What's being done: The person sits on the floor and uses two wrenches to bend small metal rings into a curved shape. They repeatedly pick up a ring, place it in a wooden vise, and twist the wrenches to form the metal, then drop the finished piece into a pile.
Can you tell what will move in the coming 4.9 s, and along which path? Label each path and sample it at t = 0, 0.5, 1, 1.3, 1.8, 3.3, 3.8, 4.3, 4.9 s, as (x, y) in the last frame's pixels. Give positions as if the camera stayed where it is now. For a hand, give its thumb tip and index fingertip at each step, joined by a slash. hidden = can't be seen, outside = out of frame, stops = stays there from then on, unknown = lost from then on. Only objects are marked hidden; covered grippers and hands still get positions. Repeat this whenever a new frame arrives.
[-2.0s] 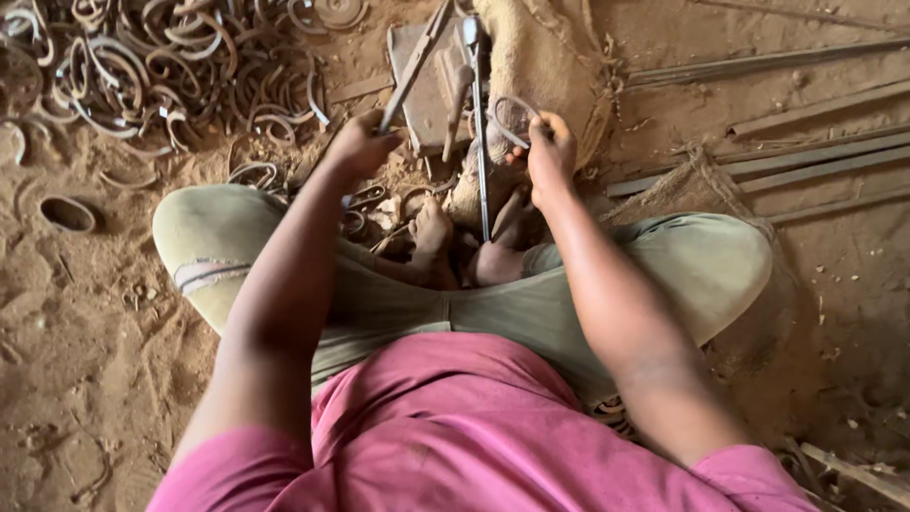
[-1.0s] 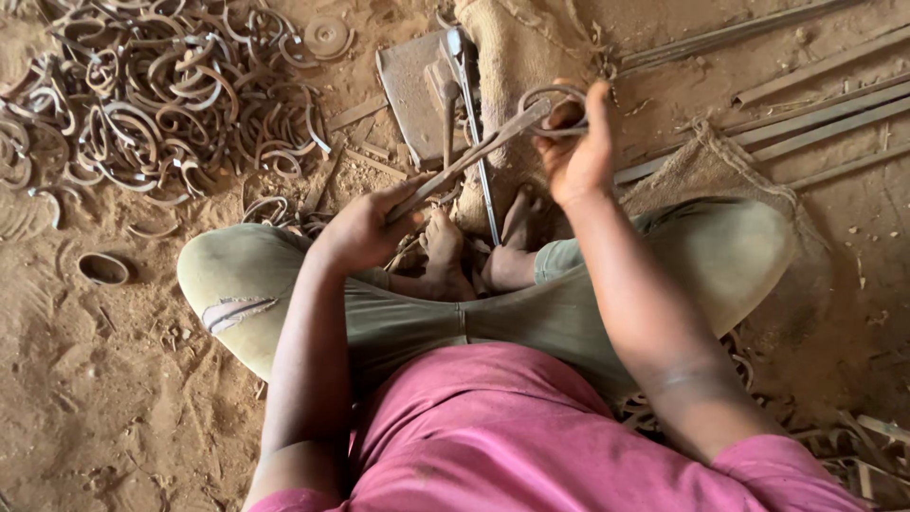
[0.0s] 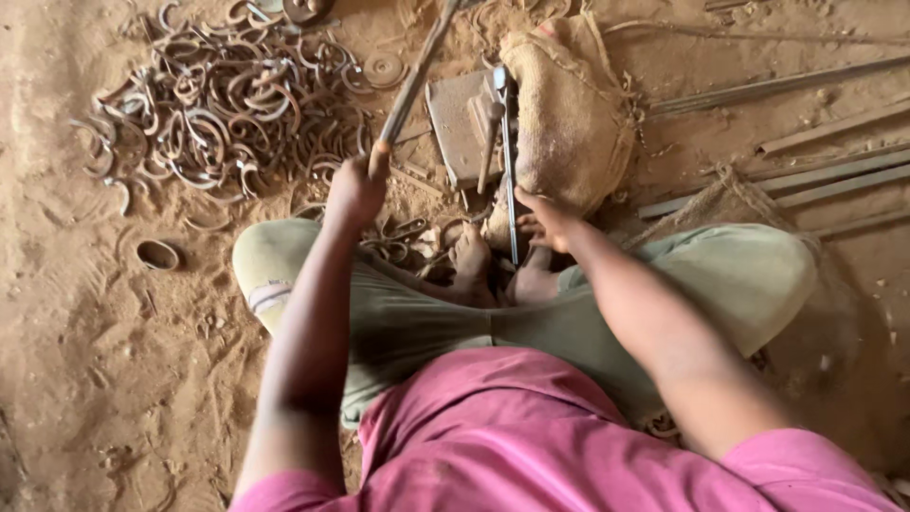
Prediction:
long metal tongs: (415, 78) (439, 132) (454, 150) (440, 140) (450, 143) (458, 134) stops
steel-handled hammer tool: (508, 159) (516, 139) (599, 86) (557, 162) (579, 90) (529, 90) (521, 128) stops
small rusty metal ring: (507, 96) (478, 82) (500, 100) (489, 100) (497, 102) stops
left hand: (390, 146)/(382, 170) (420, 171)/(406, 197) (427, 178)/(410, 204) (409, 175)/(392, 195) (424, 193)/(412, 203) (432, 175)/(423, 189) (433, 178)/(429, 189) stops
right hand: (513, 196)/(519, 207) (522, 183)/(522, 193) (593, 150)/(580, 165) (571, 199)/(568, 221) (532, 156)/(565, 163) (553, 172)/(552, 201) (539, 195)/(541, 214) (541, 200)/(541, 224) (539, 204)/(540, 228)

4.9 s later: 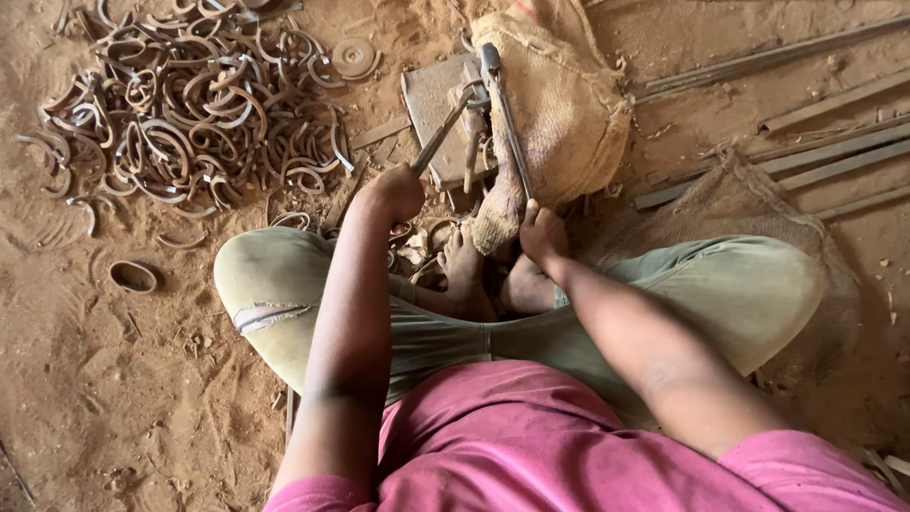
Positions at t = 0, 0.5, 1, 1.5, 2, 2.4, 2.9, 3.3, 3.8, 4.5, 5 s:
long metal tongs: (439, 135) (441, 133) (442, 134) (445, 129) (444, 125) (442, 127) (441, 127) (440, 127) (441, 126) (454, 108) (432, 135)
small rusty metal ring: (478, 94) (477, 93) (478, 94) (476, 91) (476, 91) (476, 91) (475, 92) (475, 92) (474, 91) (491, 79) (482, 90)
left hand: (408, 188)/(409, 190) (421, 180)/(414, 186) (436, 181)/(417, 187) (424, 171)/(418, 181) (427, 163)/(420, 180) (428, 169)/(423, 180) (451, 170)/(422, 185) (453, 167)/(423, 184) (453, 167)/(422, 188) (444, 153)/(422, 164) (409, 183)/(398, 192)

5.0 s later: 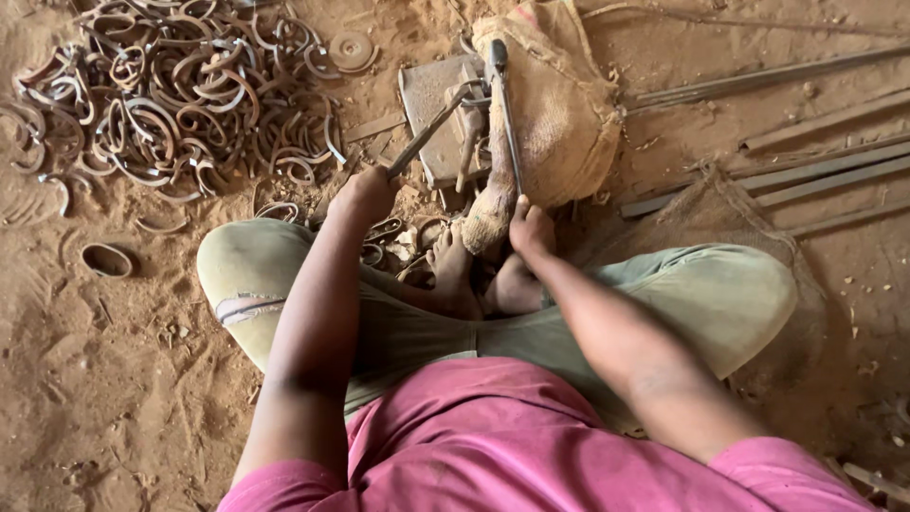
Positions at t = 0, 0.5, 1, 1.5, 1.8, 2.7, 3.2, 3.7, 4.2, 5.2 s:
long metal tongs: (427, 132) (431, 130) (430, 133) (417, 120) (341, 98) (428, 136) (388, 179) stops
steel-handled hammer tool: (508, 125) (502, 132) (503, 130) (508, 127) (507, 121) (552, 166) (591, 139) (588, 142) (613, 155) (622, 151)
small rusty metal ring: (478, 92) (473, 93) (472, 94) (466, 73) hidden hidden hidden hidden hidden hidden
left hand: (400, 180)/(388, 188) (410, 178)/(393, 184) (415, 175)/(398, 194) (399, 166)/(389, 176) (341, 159)/(334, 155) (449, 194)/(435, 175) (332, 180)/(318, 190) (319, 175)/(314, 181) (306, 134)/(302, 139) (280, 187)/(278, 195)
right hand: (522, 193)/(525, 215) (518, 202)/(522, 225) (519, 201)/(524, 222) (519, 189)/(524, 209) (518, 185)/(515, 211) (611, 228)/(620, 234) (623, 209)/(638, 210) (604, 209)/(631, 205) (659, 215)/(668, 214) (680, 225)/(704, 222)

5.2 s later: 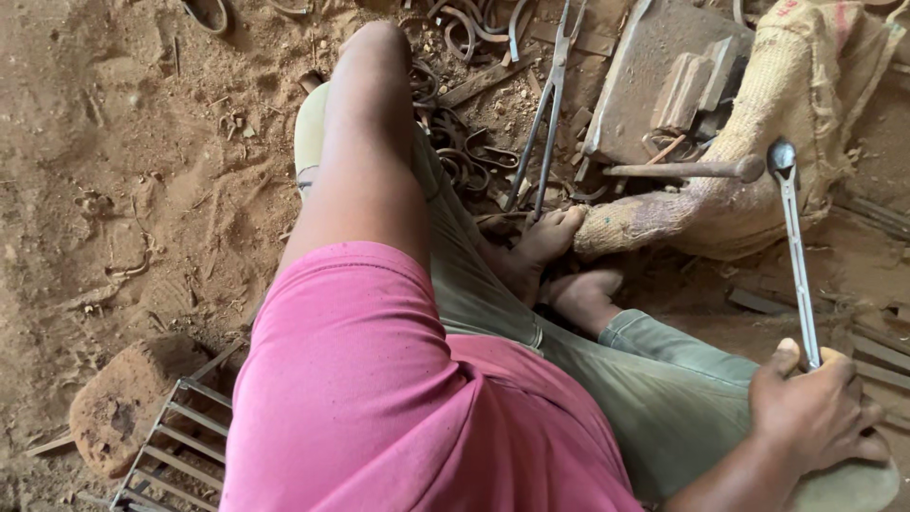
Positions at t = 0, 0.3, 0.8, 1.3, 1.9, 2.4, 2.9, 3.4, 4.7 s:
steel-handled hammer tool: (796, 256) (797, 256) (795, 248) (786, 260) (785, 261) (784, 262) (788, 271) (798, 312) (798, 312)
rusty oval metal ring: hidden hidden hidden hidden hidden hidden (589, 137) (591, 216) hidden
handful of rusty metal rings: hidden hidden hidden (540, 185) (578, 205) (559, 178) stops
left hand: (425, 39)/(417, 44) (432, 53)/(422, 59) (448, 67)/(437, 72) (557, 93)/(550, 92) (526, 153)/(526, 147) (521, 169)/(515, 160) (604, 99)/(600, 122) (617, 172)/(614, 173) (554, 133)/(565, 125)
right hand: (786, 363)/(810, 376) (784, 359)/(810, 374) (783, 344)/(809, 361) (776, 362)/(796, 370) (770, 360)/(800, 370) (765, 356)/(800, 364) (749, 348)/(765, 350) (677, 273)/(657, 267) (565, 222)/(574, 212)

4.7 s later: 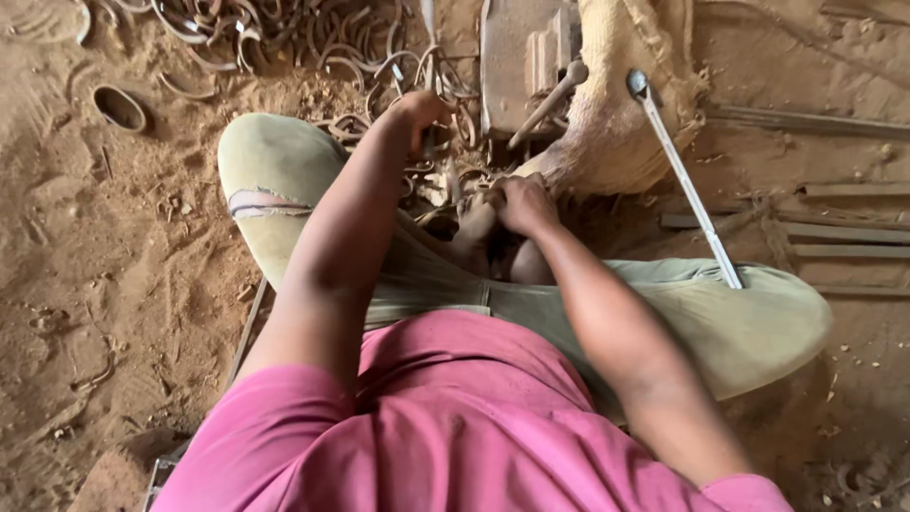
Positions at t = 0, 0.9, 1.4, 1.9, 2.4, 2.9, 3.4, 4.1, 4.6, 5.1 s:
long metal tongs: (432, 78) (462, 106) (438, 113) (416, 88) (551, 138) (541, 128) (488, 12) (514, 96) (513, 110) (508, 112)
steel-handled hammer tool: (684, 179) (684, 179) (684, 179) (684, 179) (684, 179) (684, 179) (684, 179) (638, 85) (580, 93) (573, 96)
rusty oval metal ring: hidden hidden hidden hidden (697, 81) (675, 86) (613, 68) (562, 54) (558, 54) (553, 56)
left hand: (450, 122)/(458, 115) (474, 124)/(487, 118) (471, 119)/(471, 131) (445, 162)/(447, 102) (436, 228)/(481, 187) (447, 207)/(451, 164) (441, 72)/(425, 90) (478, 142)/(462, 155) (498, 172)/(481, 182) (493, 167)/(475, 178)
right hand: (492, 197)/(497, 189) (437, 203)/(429, 196) (460, 207)/(454, 195) (552, 132)/(548, 106) (769, 83)/(763, 42) (735, 90)/(725, 55) (683, 150)/(719, 146) (610, 160)/(584, 188) (565, 170)/(561, 188) (560, 174)/(554, 196)

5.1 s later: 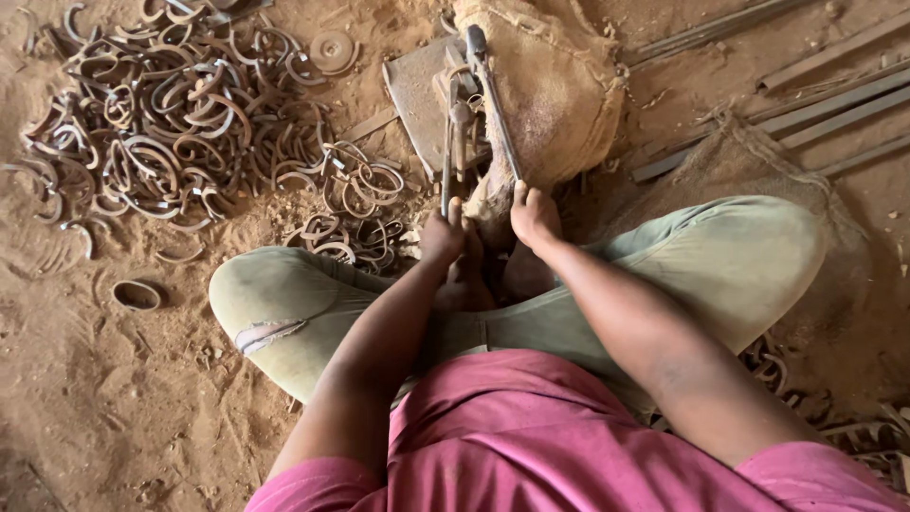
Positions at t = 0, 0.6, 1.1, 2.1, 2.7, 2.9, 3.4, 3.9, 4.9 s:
steel-handled hammer tool: (496, 111) (498, 113) (499, 109) (504, 102) (495, 111) (495, 112) (496, 111) (496, 108) (512, 98)
left hand: (457, 202)/(448, 216) (460, 202)/(446, 219) (456, 199)/(443, 217) (454, 197)/(447, 213) (435, 195)/(423, 191) (436, 192)/(426, 208) (438, 190)/(427, 206) (441, 196)/(429, 210) (441, 198)/(429, 203)
right hand: (519, 180)/(526, 200) (522, 180)/(531, 202) (524, 179)/(534, 199) (527, 174)/(534, 196) (520, 180)/(529, 202) (519, 181)/(529, 201) (522, 173)/(529, 194) (522, 174)/(531, 192) (520, 163)/(525, 177)

